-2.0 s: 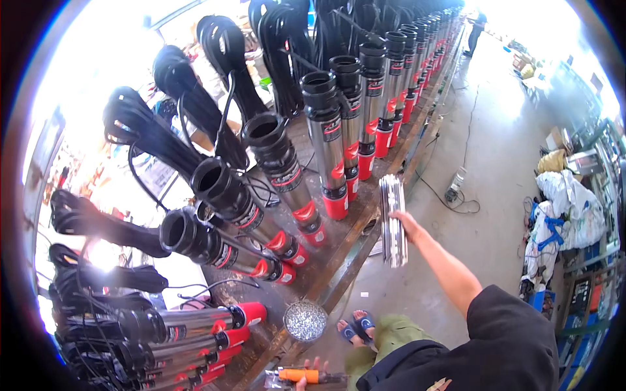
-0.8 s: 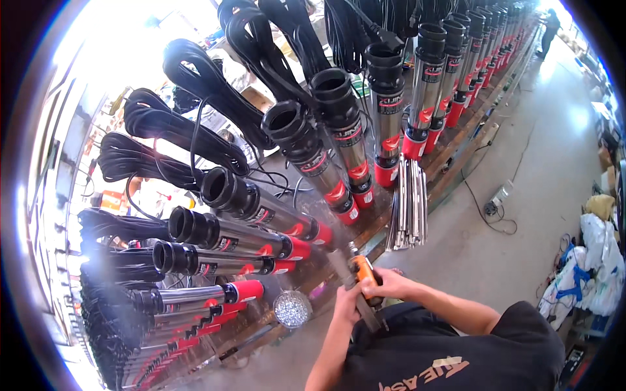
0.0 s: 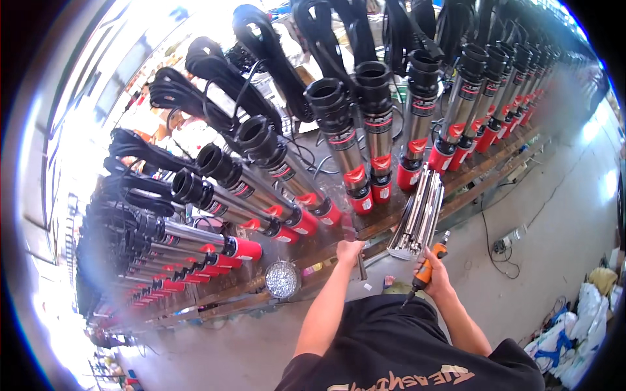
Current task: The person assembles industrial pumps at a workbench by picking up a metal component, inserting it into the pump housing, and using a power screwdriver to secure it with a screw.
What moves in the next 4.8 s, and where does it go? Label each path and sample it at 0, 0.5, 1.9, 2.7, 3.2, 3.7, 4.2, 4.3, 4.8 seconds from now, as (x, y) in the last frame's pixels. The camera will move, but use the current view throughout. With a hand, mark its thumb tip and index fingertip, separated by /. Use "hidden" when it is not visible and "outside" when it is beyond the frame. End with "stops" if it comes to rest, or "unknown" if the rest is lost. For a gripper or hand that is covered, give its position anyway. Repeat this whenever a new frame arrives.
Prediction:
orange power screwdriver: (426, 269) (432, 272) (443, 342) (439, 291) (503, 228) (531, 189) (529, 173) (525, 169) (527, 191)
stack of flat grey mesh strips: (354, 246) (355, 227) (353, 250) hidden hidden hidden hidden hidden hidden
round bowl of screws: (282, 280) (282, 280) (309, 260) hidden hidden hidden hidden hidden hidden
left hand: (364, 244)/(359, 247) (360, 244)/(347, 242) (321, 253)/(288, 243) (449, 296)/(446, 294) (474, 259)/(471, 258) (531, 194)/(525, 190) (529, 173)/(525, 171) (524, 169)/(522, 166) (529, 195)/(526, 195)
right hand: (428, 249)/(425, 256) (432, 252)/(431, 261) (450, 329)/(446, 333) (485, 330)/(490, 323) (515, 308)/(511, 311) (518, 330)/(513, 334) (570, 272)/(569, 276) (569, 288)/(569, 292) (565, 285)/(564, 291)

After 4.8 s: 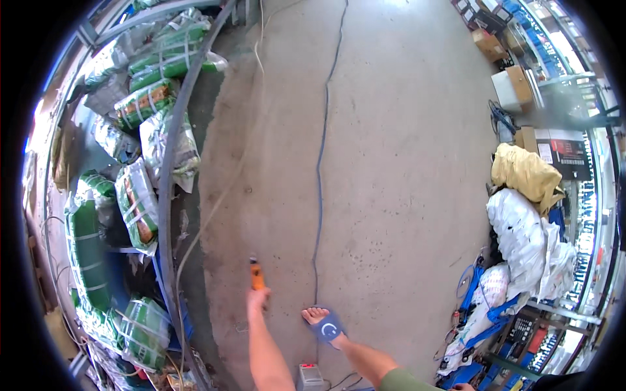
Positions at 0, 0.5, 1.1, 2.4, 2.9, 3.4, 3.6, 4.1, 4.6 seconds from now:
thin translucent air hose: (217, 203) (501, 149) (617, 178) hidden outside hidden hidden hidden hidden
left hand: (268, 292)/(264, 291) outside unknown
right hand: (451, 390)/(453, 390) (460, 306)/(429, 333) unknown

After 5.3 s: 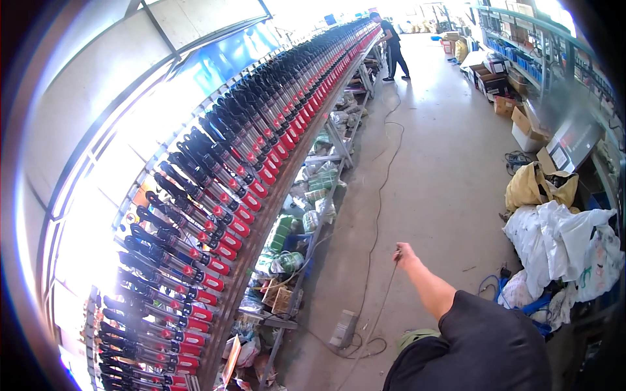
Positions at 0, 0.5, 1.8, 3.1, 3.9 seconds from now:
orange power screwdriver: hidden outside outside (460, 319) outside
thin translucent air hose: (389, 283) (322, 359) (397, 302) (465, 227) hidden
left hand: outside outside outside (460, 322)/(446, 324) outside
right hand: (398, 241)/(400, 248) (336, 311)/(342, 321) (431, 160)/(432, 167) (469, 284)/(459, 281) outside

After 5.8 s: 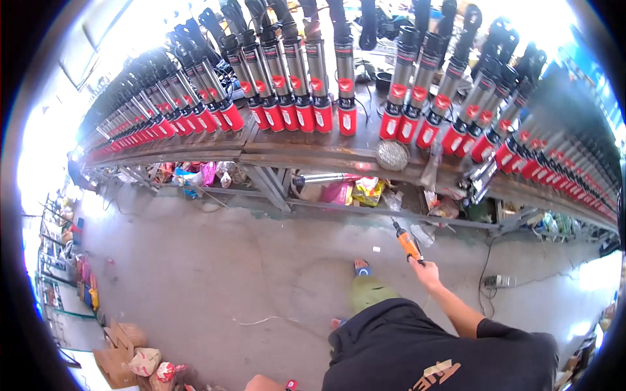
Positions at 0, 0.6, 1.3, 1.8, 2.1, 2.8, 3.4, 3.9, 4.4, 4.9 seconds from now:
orange power screwdriver: (409, 244) (392, 152) hidden hidden hidden (395, 150) stops
thin translucent air hose: (308, 283) (250, 229) hidden hidden hidden (410, 180) stops
steel pump with black top and red base: (345, 88) (345, 88) (345, 88) (361, 65) (374, 55) (374, 22) stops
steel pump with black top and red base: (319, 86) (319, 86) (319, 86) (320, 52) (325, 28) (314, 41) (356, 52) (369, 49) stops
steel pump with black top and red base: (297, 86) (297, 86) (297, 86) (297, 86) (297, 86) (292, 78) (304, 71) (343, 60) (305, 97) (298, 105)
white box: hidden hidden hidden hidden hidden hidden hidden (324, 100) (324, 100) (327, 84)
right hand: (411, 259)/(418, 271) (397, 169)/(410, 180) (348, 81)/(368, 68) (358, 31)/(370, 23) (369, 28)/(381, 20) (304, 35)/(325, 22) (357, 28)/(374, 16) (358, 33)/(377, 23) (336, 87)/(334, 85) (353, 84)/(352, 85)

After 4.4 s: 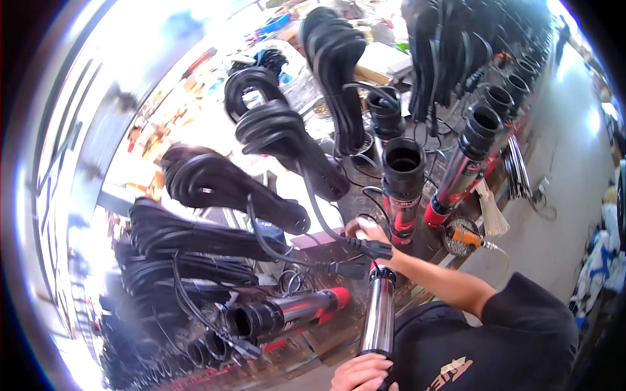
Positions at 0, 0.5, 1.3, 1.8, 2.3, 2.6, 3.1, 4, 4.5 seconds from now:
steel pump with black top and red base: (379, 311) (372, 318) (365, 319) (351, 339) (354, 323) (373, 318) (357, 277) (372, 220) (372, 220)
steel pump with black top and red base: (291, 310) (291, 310) (291, 310) (291, 310) (291, 310) (291, 310) (291, 310) (280, 308) (334, 267)
steel pump with black top and red base: (267, 323) (267, 323) (267, 323) (267, 323) (267, 323) (267, 323) (267, 323) (253, 326) (254, 291)
white box: (318, 217) (308, 212) (315, 159) (309, 141) (313, 130) (325, 126) hidden hidden hidden
left hand: (397, 383)/(382, 379) outside/(358, 385) outside/(339, 381) (328, 385)/(332, 379) (344, 389)/(334, 371) (386, 387)/(367, 379) (367, 277)/(351, 274) (219, 318)/(218, 311) (240, 317)/(221, 311)
right hand: (358, 234)/(351, 233) (341, 190)/(338, 191) (333, 175)/(332, 175) (330, 140)/(334, 142) (327, 143)/(333, 143) (318, 190)/(322, 185) (383, 244)/(377, 236) (260, 325)/(240, 291) (307, 239)/(299, 214)

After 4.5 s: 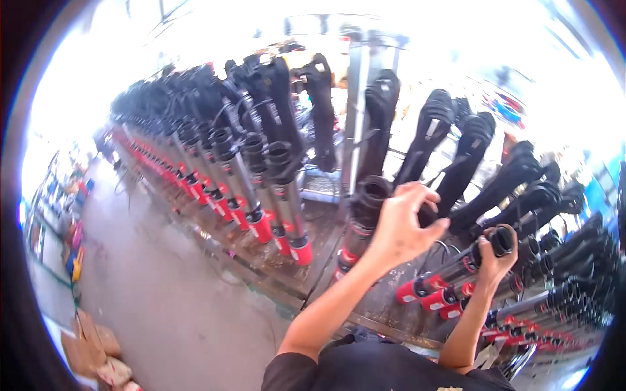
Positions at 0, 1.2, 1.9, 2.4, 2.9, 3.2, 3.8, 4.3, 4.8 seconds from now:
steel pump with black top and red base: (455, 270) (469, 259) stops
steel pump with black top and red base: (416, 220) (408, 249) (488, 326) (503, 314) stops
steel pump with black top and red base: (359, 233) (374, 226) (391, 292) (393, 297) (340, 297) (308, 309) (298, 310) (303, 316) (297, 322)
coiled black power cable: (378, 122) (378, 122) (378, 122) (378, 122) (378, 122) (378, 122) (378, 122) (378, 122) (419, 114)
left hand: (442, 221)/(435, 203) (383, 190)/(383, 187) (411, 320)/(415, 293) (399, 338)/(418, 319) (319, 307)/(313, 284) (262, 339)/(263, 320) (254, 353)/(250, 335) (266, 368)/(262, 355) (259, 378)/(258, 368)
right hand: (484, 240)/(497, 228) (403, 273)/(437, 251) (498, 323)/(518, 305) (516, 299)/(533, 290) (451, 304)/(469, 304) (360, 252)/(354, 261) (411, 246)/(407, 244) (359, 203)/(385, 190) (377, 169)/(411, 146)

